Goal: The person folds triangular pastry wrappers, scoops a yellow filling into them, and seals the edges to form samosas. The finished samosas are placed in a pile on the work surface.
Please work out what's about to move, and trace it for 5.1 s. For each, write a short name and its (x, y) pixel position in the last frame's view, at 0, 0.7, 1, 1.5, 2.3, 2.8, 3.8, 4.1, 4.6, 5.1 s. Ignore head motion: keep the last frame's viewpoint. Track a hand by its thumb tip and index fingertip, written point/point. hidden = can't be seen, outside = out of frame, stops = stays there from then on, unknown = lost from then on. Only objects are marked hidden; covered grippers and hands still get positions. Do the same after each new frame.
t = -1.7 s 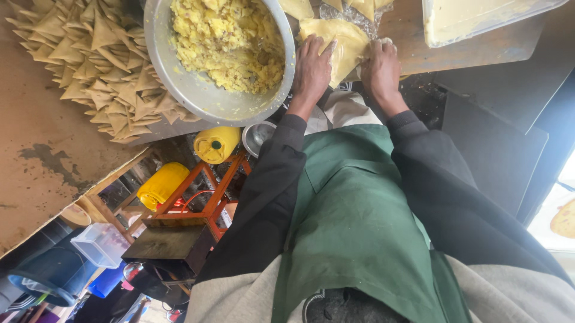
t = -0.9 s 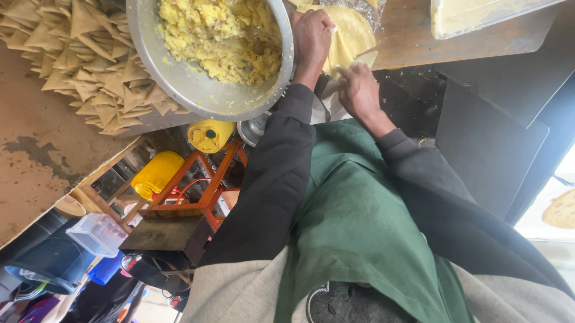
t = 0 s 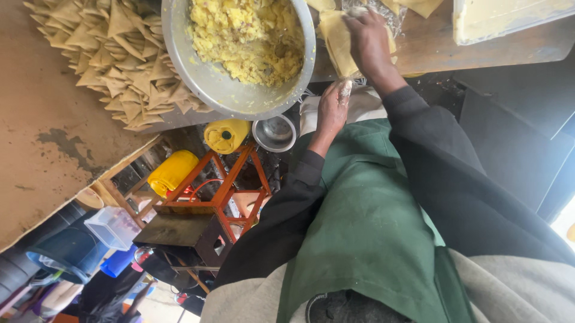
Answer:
thin yellow pastry wrapper: (343, 43) (343, 43) (343, 43) (345, 38) (359, 39) stops
torn pastry scrap: hidden hidden hidden hidden hidden (407, 66) (384, 67) stops
left hand: (347, 87)/(346, 81) (339, 89)/(338, 84) (338, 88)/(337, 83) (344, 52)/(333, 39) (330, 33)/(328, 31) (351, 63)/(349, 51) (335, 64)/(335, 49) (346, 78)/(355, 60) (357, 82)/(355, 57) (356, 72)/(355, 64)
right hand: (358, 30)/(348, 20) (347, 22)/(343, 12) (345, 29)/(340, 17) (349, 36)/(345, 27) (376, 57)/(375, 49) (437, 78)/(439, 76) (392, 54)/(399, 37) (370, 69)/(364, 45) (427, 25)/(425, 9) unknown

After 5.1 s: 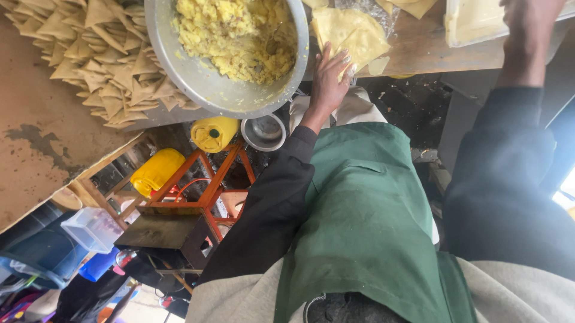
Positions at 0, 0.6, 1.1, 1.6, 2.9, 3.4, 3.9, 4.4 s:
thin yellow pastry wrapper: (352, 36) (351, 37) (354, 44) (357, 37) (355, 43) (351, 52) (358, 34) (366, 50)
left hand: (350, 69)/(349, 61) (335, 71)/(342, 72) (334, 62)/(339, 62) (338, 59)/(346, 39) (341, 31)/(344, 23) (338, 36)/(339, 18) (341, 51)/(346, 21) (353, 53)/(353, 24)

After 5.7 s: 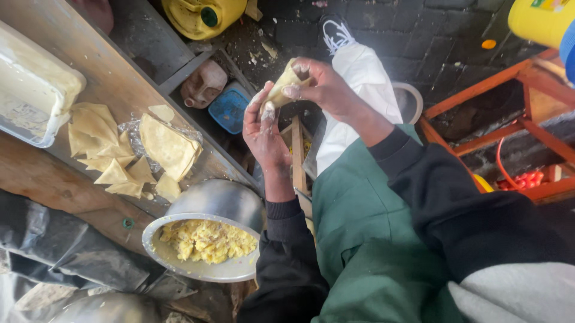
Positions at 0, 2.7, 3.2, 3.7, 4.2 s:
thin yellow pastry wrapper: (287, 84) (377, 85) (373, 86) (372, 54) (399, 49)
left hand: (271, 107)/(263, 91) (395, 105)/(385, 74) (394, 105)/(384, 74) (375, 86)/(362, 53) (395, 83)/(389, 45)
right hand: (288, 93)/(285, 82) outside outside (396, 88)/(397, 51) (414, 75)/(429, 29)

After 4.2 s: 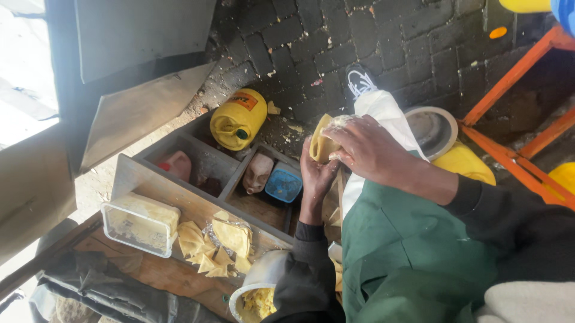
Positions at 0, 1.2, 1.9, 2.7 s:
thin yellow pastry wrapper: (323, 139) (348, 148) (335, 159) (320, 171)
left hand: (340, 154)/(326, 131) (357, 171)/(341, 143) (344, 169)/(337, 150) (330, 183)/(323, 163)
right hand: (336, 155)/(323, 131) (344, 177)/(342, 173) (340, 189)/(322, 178) (322, 206)/(301, 196)

